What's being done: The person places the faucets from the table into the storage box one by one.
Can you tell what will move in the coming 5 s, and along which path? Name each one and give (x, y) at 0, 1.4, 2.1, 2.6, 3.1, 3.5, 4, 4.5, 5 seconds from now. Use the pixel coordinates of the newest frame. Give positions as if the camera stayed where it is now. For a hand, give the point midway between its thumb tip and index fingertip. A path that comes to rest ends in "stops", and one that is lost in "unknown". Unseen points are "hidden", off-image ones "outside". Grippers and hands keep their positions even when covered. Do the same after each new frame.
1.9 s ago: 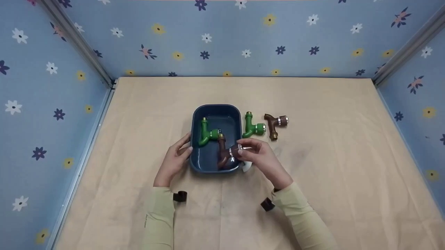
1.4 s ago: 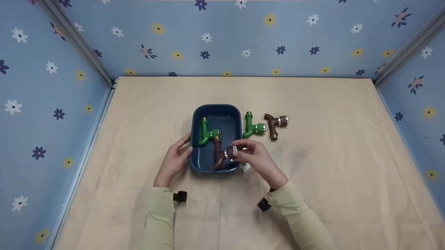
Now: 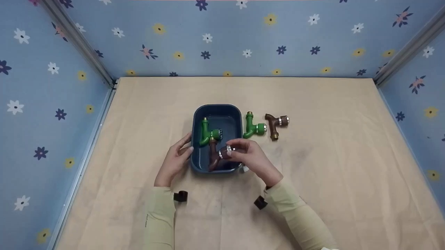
right hand: (222, 146) (216, 146) (214, 146) (212, 146) (212, 144) (213, 139) (216, 134) stops

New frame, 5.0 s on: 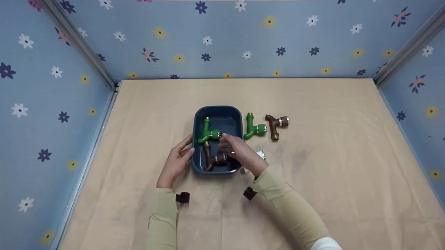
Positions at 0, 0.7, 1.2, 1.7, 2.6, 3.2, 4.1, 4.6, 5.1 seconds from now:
right hand: (217, 135) (218, 133) (220, 135) (224, 136) (232, 136) (242, 136) (257, 135) (264, 137) (270, 140)

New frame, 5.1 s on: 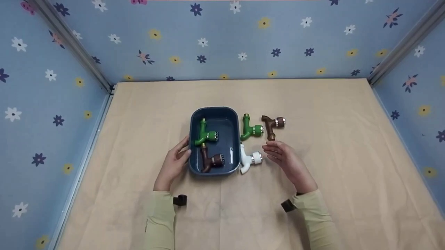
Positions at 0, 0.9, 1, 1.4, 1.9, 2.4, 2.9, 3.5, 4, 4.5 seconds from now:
right hand: (267, 141) (267, 144) (266, 144) (264, 143) (259, 143) (257, 144) (254, 149) stops

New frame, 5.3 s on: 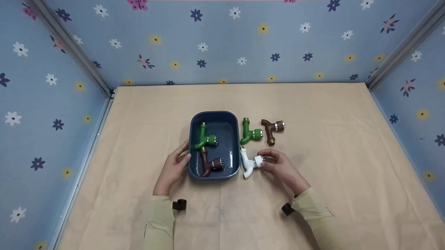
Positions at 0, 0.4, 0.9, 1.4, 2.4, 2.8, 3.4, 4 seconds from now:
white faucet: (250, 163) (249, 164) (252, 165) (256, 165) (260, 162) (260, 159) (258, 155) (249, 153)
right hand: (255, 157) (254, 157) (257, 159) (264, 160) (268, 157) (268, 154) (265, 149) (257, 147)

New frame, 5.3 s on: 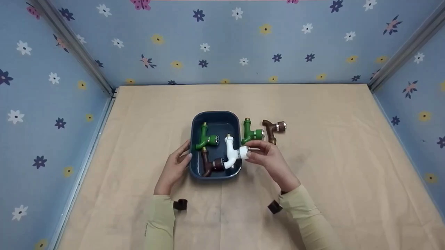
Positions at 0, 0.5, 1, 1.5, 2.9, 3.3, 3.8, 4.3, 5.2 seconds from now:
white faucet: (233, 153) (227, 155) (221, 157) (216, 158) (210, 162) (209, 162) stops
right hand: (241, 147) (234, 148) (229, 150) (223, 151) (214, 153) (213, 153) (209, 153) (210, 150) (216, 144)

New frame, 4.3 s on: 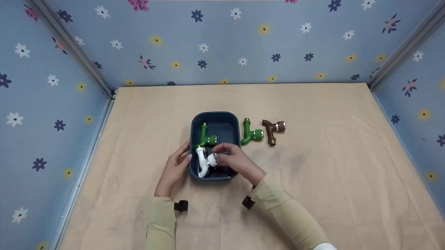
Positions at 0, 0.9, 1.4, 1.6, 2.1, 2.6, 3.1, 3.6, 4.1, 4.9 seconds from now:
right hand: (209, 151) (216, 144) (218, 144) (218, 143) (223, 144) (231, 144) (242, 144) (253, 145) (266, 146) (278, 148)

